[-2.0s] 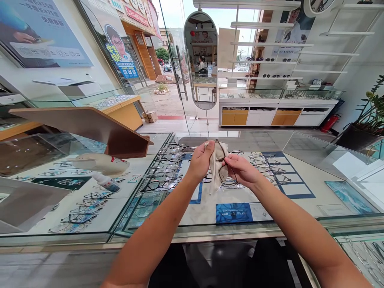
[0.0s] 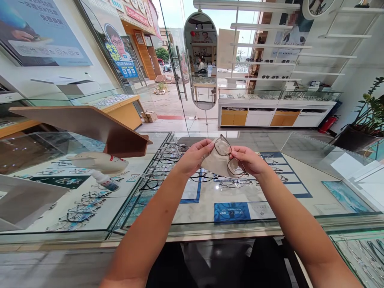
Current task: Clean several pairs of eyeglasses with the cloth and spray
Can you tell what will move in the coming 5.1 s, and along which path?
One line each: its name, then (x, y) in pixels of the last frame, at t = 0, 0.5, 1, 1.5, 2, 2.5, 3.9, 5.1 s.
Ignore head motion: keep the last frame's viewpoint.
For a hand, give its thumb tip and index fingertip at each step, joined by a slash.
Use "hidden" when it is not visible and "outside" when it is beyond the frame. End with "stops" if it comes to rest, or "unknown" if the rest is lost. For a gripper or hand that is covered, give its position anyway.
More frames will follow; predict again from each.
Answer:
beige cleaning cloth: (216, 162) (216, 163) (217, 162) (217, 163) (217, 163) (217, 164) (217, 156) (228, 162)
brown thin-framed eyeglasses: (230, 156) (231, 156) (231, 156) (230, 158) (231, 157) (230, 159) (233, 146) (240, 142)
left hand: (216, 143)/(213, 148) (216, 143)/(214, 147) (216, 141)/(214, 145) (217, 142)/(213, 141) (218, 142)/(212, 142) (217, 143)/(211, 143) (216, 141)/(210, 146) (231, 157)/(231, 163)
right hand: (231, 153)/(233, 158) (232, 152)/(232, 156) (232, 153)/(232, 156) (231, 154)/(232, 159) (231, 153)/(232, 159) (231, 154)/(230, 159) (236, 142)/(234, 146) (235, 141)/(235, 147)

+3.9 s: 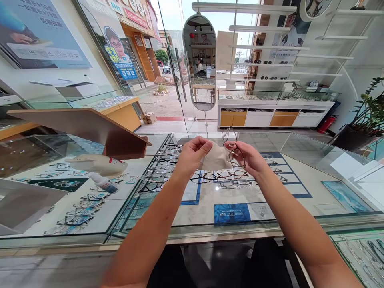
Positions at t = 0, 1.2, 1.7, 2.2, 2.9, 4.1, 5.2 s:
beige cleaning cloth: (216, 158) (227, 163) (228, 170) (229, 165) (230, 167) (224, 165) (229, 163)
brown thin-framed eyeglasses: (232, 147) (239, 144) (236, 145) (235, 145) (235, 145) (229, 150) (236, 142)
left hand: (215, 142)/(209, 147) (230, 158)/(230, 164) (237, 158)/(230, 160) (237, 158)/(234, 154) (237, 159)/(224, 155) (231, 155)/(231, 157) (223, 147)/(228, 155)
right hand: (235, 143)/(233, 147) (233, 143)/(234, 148) (234, 143)/(234, 148) (235, 143)/(234, 148) (236, 142)/(234, 147) (230, 146)/(228, 153) (239, 138)/(236, 145)

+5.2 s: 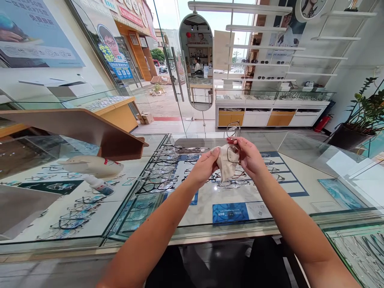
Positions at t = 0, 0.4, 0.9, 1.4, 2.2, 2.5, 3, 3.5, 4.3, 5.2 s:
beige cleaning cloth: (226, 163) (215, 151) (215, 155) (214, 160) (215, 156) (213, 159) (213, 155) (211, 155) (205, 161) (184, 118)
brown thin-framed eyeglasses: (233, 142) (220, 158) (221, 157) (218, 159) (222, 157) (219, 158) (222, 156) (217, 159) (232, 140) (225, 109)
left hand: (221, 147)/(225, 155) (209, 140)/(217, 146) (220, 151)/(219, 148) (217, 147)/(213, 154) (223, 158)/(218, 148) (221, 153)/(215, 151) (214, 148)/(216, 148) (215, 144)/(212, 149) (210, 141)/(198, 154) (216, 120)/(195, 68)
right hand: (236, 138)/(234, 145) (221, 154)/(223, 161) (222, 152)/(223, 159) (219, 157)/(219, 164) (223, 156)/(223, 161) (220, 157)/(220, 163) (222, 153)/(222, 159) (218, 157)/(217, 161) (237, 138)/(236, 145) (246, 108)/(242, 102)

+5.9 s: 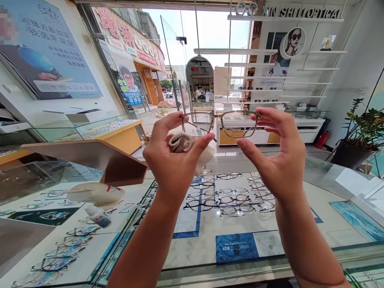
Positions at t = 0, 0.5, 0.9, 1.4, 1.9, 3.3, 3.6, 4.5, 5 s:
beige cleaning cloth: (190, 149) (190, 148) (187, 148) (186, 148) (188, 148) (185, 147) (185, 147) (193, 150) (197, 151)
brown thin-framed eyeglasses: (218, 123) (223, 121) (220, 121) (219, 120) (222, 120) (221, 124) (221, 124) (226, 120) (227, 121)
left hand: (212, 135)/(187, 115) (210, 132)/(192, 115) (207, 131)/(188, 109) (205, 129)/(187, 109) (207, 130)/(192, 114) (214, 136)/(187, 117) (213, 137)/(190, 117) (211, 135)/(194, 118) (215, 136)/(199, 117)
right hand: (239, 141)/(255, 111) (244, 136)/(255, 111) (243, 137)/(251, 115) (243, 137)/(251, 114) (247, 138)/(256, 110) (243, 139)/(246, 117) (242, 139)/(246, 116) (247, 136)/(260, 107) (247, 140)/(263, 105)

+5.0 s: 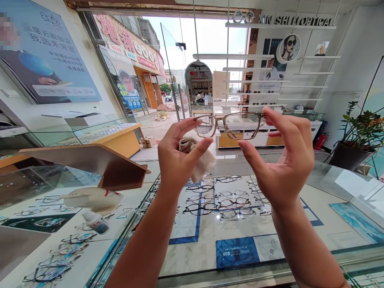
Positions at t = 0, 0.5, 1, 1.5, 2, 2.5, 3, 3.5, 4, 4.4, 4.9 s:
beige cleaning cloth: (197, 154) (192, 152) (189, 150) (192, 152) (197, 156) (200, 160) (201, 167) (201, 176) (204, 176) (192, 192) (192, 195)
brown thin-framed eyeglasses: (226, 125) (219, 125) (219, 127) (223, 131) (224, 132) (221, 132) (223, 125) (224, 136) (234, 131) (235, 163) (228, 181)
left hand: (214, 139)/(198, 121) (211, 137)/(187, 120) (211, 139)/(185, 121) (215, 142)/(186, 122) (218, 140)/(190, 122) (217, 142)/(182, 129) (200, 129)/(201, 128) (212, 137)/(226, 144) (216, 138)/(221, 149) (204, 169)/(198, 172) (198, 180)/(202, 178)
right hand: (245, 143)/(260, 110) (241, 143)/(255, 111) (253, 136)/(251, 114) (266, 128)/(257, 121) (264, 126)/(261, 124) (258, 126)/(257, 128) (242, 141)/(241, 131) (229, 152)/(226, 150) (238, 149)/(236, 149) (236, 168)/(233, 167) (233, 182)/(230, 185)

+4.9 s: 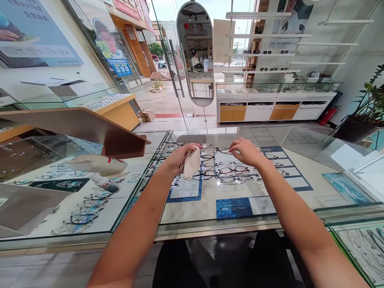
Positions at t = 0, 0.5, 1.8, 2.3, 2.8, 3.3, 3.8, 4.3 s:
beige cleaning cloth: (191, 162) (192, 164) (196, 166) (196, 169) (196, 170) (201, 168) (192, 168) (185, 161)
black-framed eyeglasses: hidden hidden (228, 143) (197, 144) (203, 146) (212, 151) (221, 152) (226, 145)
left hand: (196, 149)/(200, 147) (197, 150)/(202, 147) (206, 149)/(207, 151) (207, 149)/(210, 152) (207, 149)/(206, 154) (213, 152)/(208, 156) (198, 149)/(195, 152) (185, 132)/(195, 139)
right hand: (232, 152)/(229, 155) (231, 155)/(231, 160) (231, 147)/(229, 149) (214, 158)/(203, 145) (214, 160)/(204, 152) (215, 152)/(215, 153) (225, 151)/(229, 152) (228, 146)/(232, 148)

